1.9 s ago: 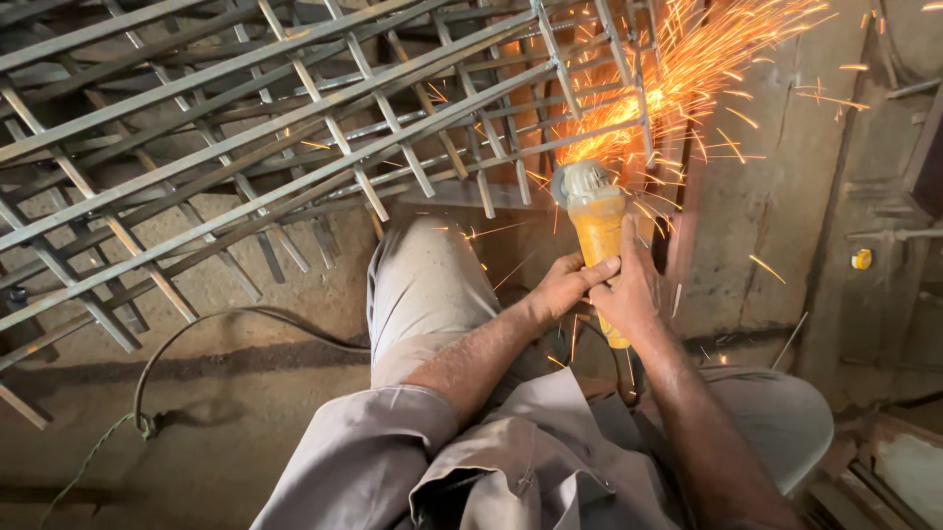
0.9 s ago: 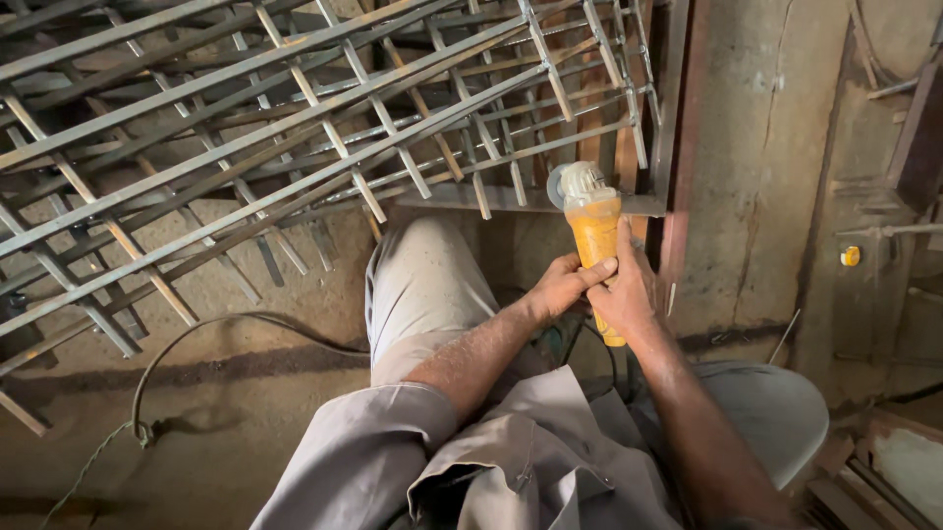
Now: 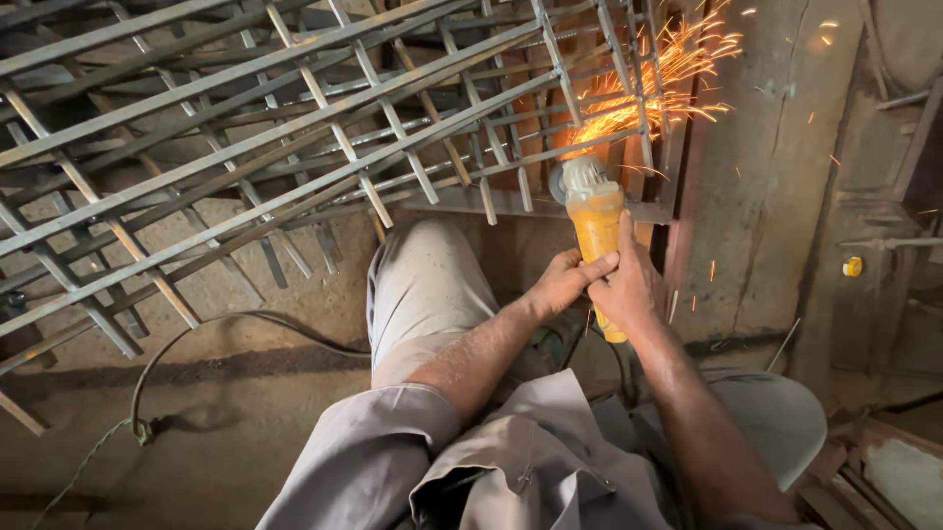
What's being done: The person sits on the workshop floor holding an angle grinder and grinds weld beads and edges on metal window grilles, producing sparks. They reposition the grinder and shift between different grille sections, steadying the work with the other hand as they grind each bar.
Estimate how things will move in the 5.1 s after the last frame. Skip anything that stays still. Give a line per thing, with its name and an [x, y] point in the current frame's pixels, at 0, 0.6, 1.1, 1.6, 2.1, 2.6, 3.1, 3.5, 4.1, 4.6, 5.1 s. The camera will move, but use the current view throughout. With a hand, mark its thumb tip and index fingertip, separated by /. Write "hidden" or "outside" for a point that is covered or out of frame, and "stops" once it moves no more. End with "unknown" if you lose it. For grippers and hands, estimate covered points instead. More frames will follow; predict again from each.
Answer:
left hand: [610, 258]/[605, 265] [622, 275]/[622, 272] stops
right hand: [591, 275]/[632, 215] [594, 284]/[641, 228] stops

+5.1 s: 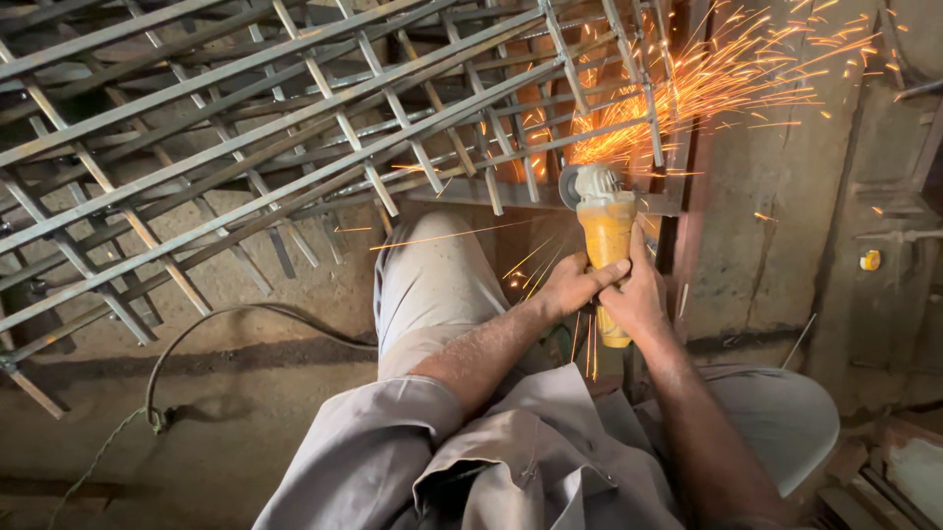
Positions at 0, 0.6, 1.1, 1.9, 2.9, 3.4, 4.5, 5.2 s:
yellow angle grinder: [607, 241] [604, 241] [611, 242] [613, 244] [614, 240] [598, 214] [383, 204] [318, 167]
left hand: [620, 268]/[613, 270] [619, 265]/[614, 268] [626, 267]/[620, 263] [629, 264]/[627, 271] [632, 261]/[637, 261] [628, 248]/[638, 226] [425, 235]/[422, 200] [351, 204]/[362, 174]
right hand: [604, 279]/[642, 217] [604, 277]/[641, 215] [610, 281]/[646, 222] [611, 280]/[646, 220] [611, 276]/[647, 213] [621, 266]/[627, 166] [443, 233]/[375, 137] [383, 204]/[313, 87]

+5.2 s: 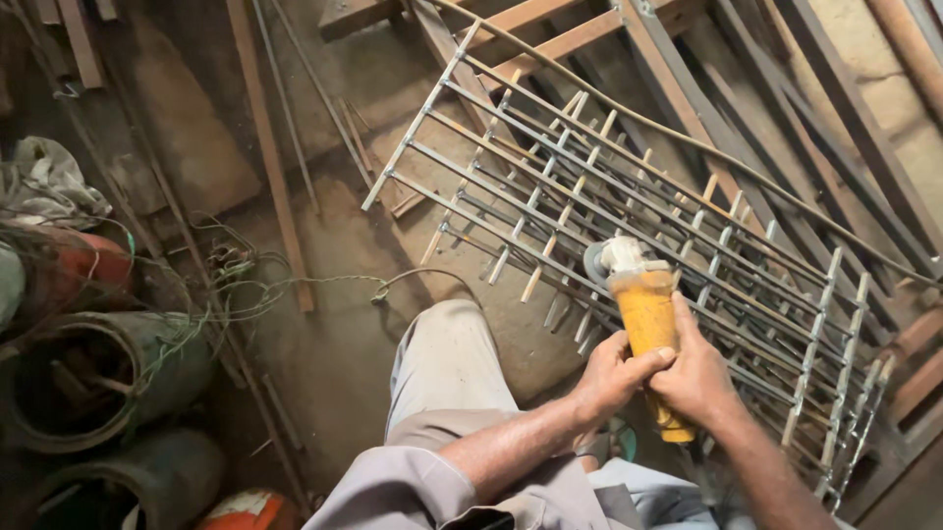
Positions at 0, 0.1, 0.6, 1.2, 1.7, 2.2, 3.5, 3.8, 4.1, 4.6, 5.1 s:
yellow angle grinder: [647, 319] [638, 322] [560, 224] [449, 201] [492, 212] [488, 207] [524, 89] [523, 83] stops
left hand: [662, 353]/[662, 345] [658, 353]/[657, 344] [578, 245]/[593, 234] [469, 228]/[492, 220] [503, 242]/[508, 228] [488, 238]/[494, 229] [565, 164]/[560, 135] [567, 160]/[556, 128] [566, 165]/[558, 139] [559, 167]/[548, 133] [553, 165]/[547, 140]
right hand: [649, 367]/[683, 292] [647, 371]/[672, 294] [581, 273]/[579, 177] [480, 244]/[465, 167] [504, 259]/[511, 176] [488, 259]/[493, 192] [529, 138]/[547, 44] [530, 133]/[548, 43] [529, 135]/[547, 45] [525, 134]/[554, 48] [521, 136]/[549, 48]

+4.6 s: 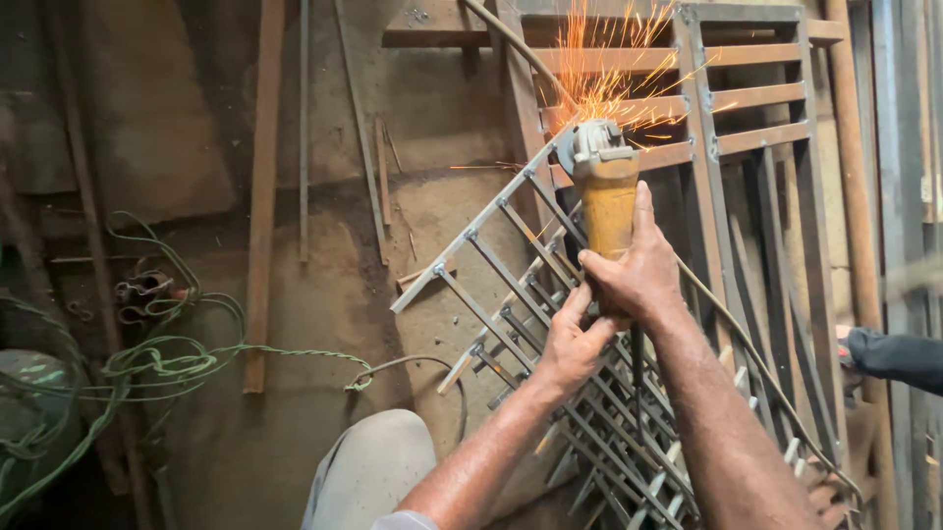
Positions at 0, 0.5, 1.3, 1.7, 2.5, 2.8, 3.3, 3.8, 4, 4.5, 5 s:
yellow angle grinder: [609, 209] [602, 205] [603, 217] [582, 227] [577, 244] [595, 228] [574, 243] [562, 256] [544, 268] [578, 256] [575, 241]
left hand: [625, 321]/[621, 276] [620, 318]/[619, 285] [610, 324]/[606, 288] [625, 331]/[606, 299] [628, 348]/[606, 309] [625, 332]/[607, 307] [620, 350]/[601, 311] [610, 364]/[590, 328] [613, 373]/[588, 333] [615, 365]/[597, 331] [602, 349]/[584, 324]
right hand: [586, 256]/[651, 181] [581, 255]/[646, 178] [581, 266]/[647, 190] [573, 283]/[624, 195] [579, 307]/[618, 216] [576, 278]/[634, 196] [571, 301]/[613, 207] [558, 317]/[599, 224] [556, 334]/[580, 234] [568, 310]/[616, 219] [557, 291]/[616, 205]

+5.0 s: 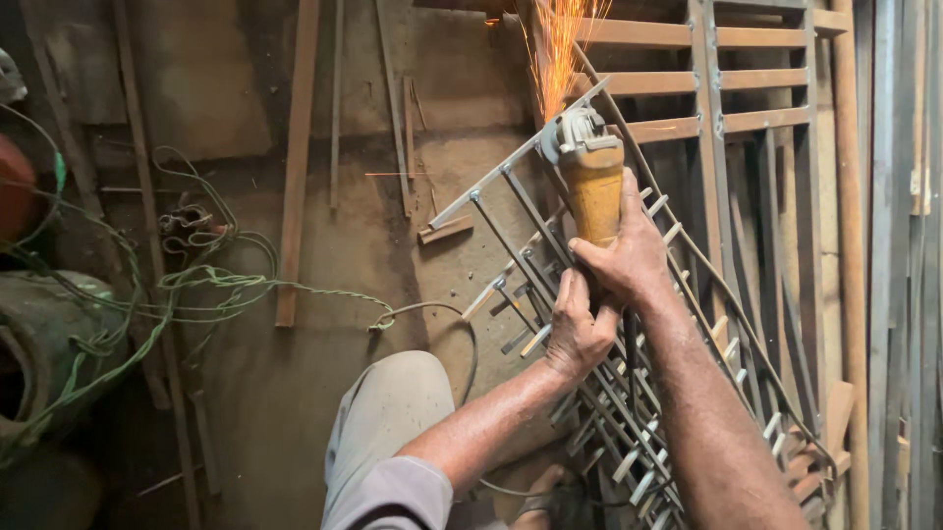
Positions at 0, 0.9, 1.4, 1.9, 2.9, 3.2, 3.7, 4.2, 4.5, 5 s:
yellow angle grinder: [594, 194] [559, 209] [570, 219] [546, 231] [564, 217] [547, 206] [652, 320] outside outside outside
welded steel bar grille: [641, 321] [641, 321] [641, 321] [641, 321] [641, 321] [641, 321] [641, 321] [633, 309] [622, 313] [646, 357]
left hand: [615, 294]/[599, 272] [609, 309]/[590, 279] [617, 321]/[596, 287] [607, 330]/[589, 306] [609, 325]/[590, 288] [587, 310]/[574, 277] [665, 443]/[648, 392] [578, 263]/[586, 233] [570, 253]/[571, 240] [556, 272]/[554, 276]
right hand: [574, 243]/[634, 161] [559, 265]/[599, 174] [566, 271]/[609, 181] [554, 292]/[582, 194] [560, 275]/[600, 181] [542, 267]/[587, 176] [629, 364]/[686, 286] outside/[759, 517] outside outside/[758, 525]

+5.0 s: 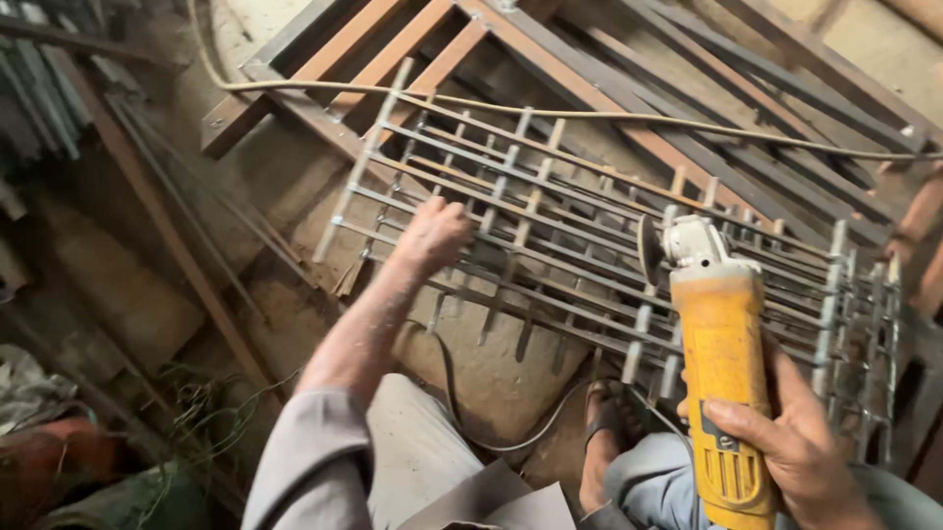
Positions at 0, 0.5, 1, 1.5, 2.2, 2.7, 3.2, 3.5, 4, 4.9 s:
yellow angle grinder: [721, 361] [735, 354] [714, 333] [692, 341] [712, 353] [683, 305] [496, 173] [486, 150] [474, 143] [470, 140]
welded steel bar grille: [582, 243] [683, 255] [683, 254] [677, 247] [662, 270] [696, 267] [698, 251] stops
left hand: [455, 239]/[456, 243] [592, 278]/[597, 275] [597, 294]/[593, 282] [615, 317]/[595, 267] [596, 317]/[579, 281] [640, 297]/[615, 282] [523, 255]/[517, 211] [532, 229]/[512, 192] [522, 222]/[512, 195] [523, 221]/[503, 188]
right hand: [719, 407]/[720, 326] [730, 404]/[729, 332] [703, 373]/[706, 315] [678, 393]/[698, 325] [695, 394]/[720, 334] [662, 346]/[677, 286] [507, 216]/[514, 123] [497, 193]/[510, 105] [482, 186]/[488, 101] [480, 183]/[485, 96]

